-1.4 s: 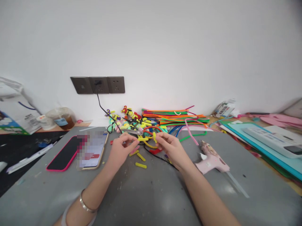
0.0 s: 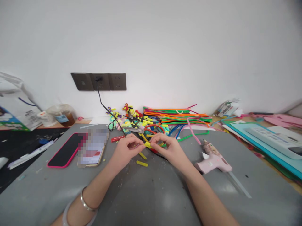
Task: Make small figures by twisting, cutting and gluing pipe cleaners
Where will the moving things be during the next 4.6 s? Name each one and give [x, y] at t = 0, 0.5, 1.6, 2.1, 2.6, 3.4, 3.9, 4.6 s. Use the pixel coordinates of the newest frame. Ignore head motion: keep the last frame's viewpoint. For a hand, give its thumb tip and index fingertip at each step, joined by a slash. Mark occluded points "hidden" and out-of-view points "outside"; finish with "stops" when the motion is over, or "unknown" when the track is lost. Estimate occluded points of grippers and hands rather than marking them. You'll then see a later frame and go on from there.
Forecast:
short yellow pipe cleaner piece: [147, 145] [146, 146] [150, 145] [150, 146] [148, 145] [147, 145] [148, 150] [149, 153]
short yellow pipe cleaner piece: [149, 144] [148, 146] [152, 144] [152, 145] [150, 143] [149, 143] [150, 149] [151, 152]
left hand: [146, 145]/[144, 148] [145, 146]/[144, 148] [143, 143]/[143, 145] [143, 143]/[144, 146] [148, 147]/[145, 143] [144, 145]/[144, 146] [144, 150]/[145, 150] [145, 153]/[145, 151]
right hand: [151, 144]/[152, 147] [151, 144]/[152, 148] [150, 148]/[148, 144] [151, 147]/[150, 145] [150, 145]/[150, 143] [150, 145]/[152, 143] [152, 150]/[153, 151] [153, 153]/[155, 154]

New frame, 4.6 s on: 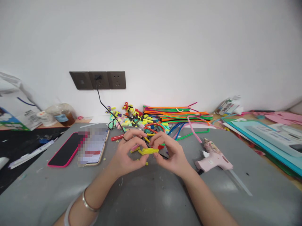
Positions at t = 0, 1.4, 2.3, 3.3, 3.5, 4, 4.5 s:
right hand: [153, 152]/[155, 153] [151, 150]/[152, 149] [153, 149]/[154, 151] [154, 147]/[155, 149] [153, 147]/[154, 149] [154, 147]/[153, 147] [151, 147]/[151, 144]

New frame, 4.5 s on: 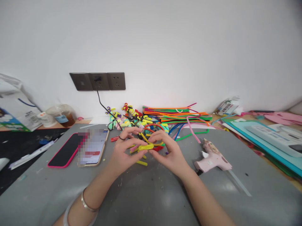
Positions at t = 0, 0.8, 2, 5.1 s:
short yellow pipe cleaner piece: [146, 148] [150, 151] [154, 154] [149, 147]
short yellow pipe cleaner piece: [147, 146] [152, 150] [155, 152] [150, 145]
left hand: [145, 147]/[147, 146] [149, 151]/[150, 148] [152, 155]/[148, 153] [148, 147]/[147, 146]
right hand: [149, 147]/[150, 145] [154, 150]/[155, 150] [202, 170]/[198, 163] unknown

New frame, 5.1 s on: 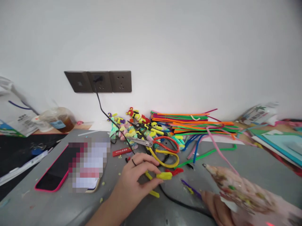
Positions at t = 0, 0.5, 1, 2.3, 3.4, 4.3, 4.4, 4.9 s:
pink hot glue gun: hidden [222, 204] [208, 202] [211, 200] [220, 193] [210, 198] [210, 198] [211, 195]
left hand: [161, 176]/[160, 176] [159, 174]/[157, 174] [159, 175]/[159, 175] [157, 174]/[155, 174] [154, 174]/[152, 174] [158, 174]/[157, 175] stops

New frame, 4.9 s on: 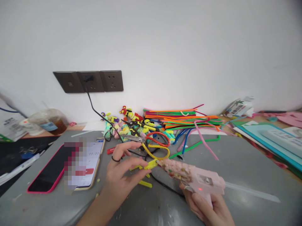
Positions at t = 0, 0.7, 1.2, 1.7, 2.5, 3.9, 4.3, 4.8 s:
short yellow pipe cleaner piece: [151, 165] [148, 161] [146, 158] [146, 158] [149, 163] stops
short yellow pipe cleaner piece: [152, 163] [149, 159] [148, 157] [147, 156] [150, 162] stops
short yellow pipe cleaner piece: [145, 184] [145, 184] [145, 184] [145, 184] [174, 154] [154, 163] [153, 165] [153, 166]
pink hot glue gun: [195, 179] [242, 166] [232, 176] [239, 188] stops
left hand: [147, 164]/[146, 165] [143, 162]/[142, 162] [141, 158]/[140, 158] [140, 156]/[140, 157] [146, 161]/[144, 161] [148, 164]/[146, 164] stops
right hand: [190, 192]/[181, 188] [234, 173]/[229, 190] [231, 186]/[218, 173] [190, 210]/[184, 206] [173, 158]/[175, 162] [155, 163]/[158, 167] [153, 165]/[158, 169] [154, 165]/[157, 169]

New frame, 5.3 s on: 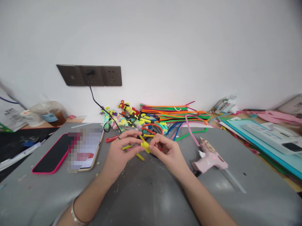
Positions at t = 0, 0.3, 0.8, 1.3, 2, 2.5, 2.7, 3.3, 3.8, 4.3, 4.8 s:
right hand: [149, 145]/[151, 150] [148, 145]/[151, 149] [147, 146]/[151, 150] [148, 145]/[150, 150] [148, 145]/[150, 151] [154, 144]/[151, 148] [151, 147]/[150, 149] [148, 148]/[150, 140] [150, 145]/[152, 140] [151, 146]/[153, 142] [152, 146]/[152, 143]

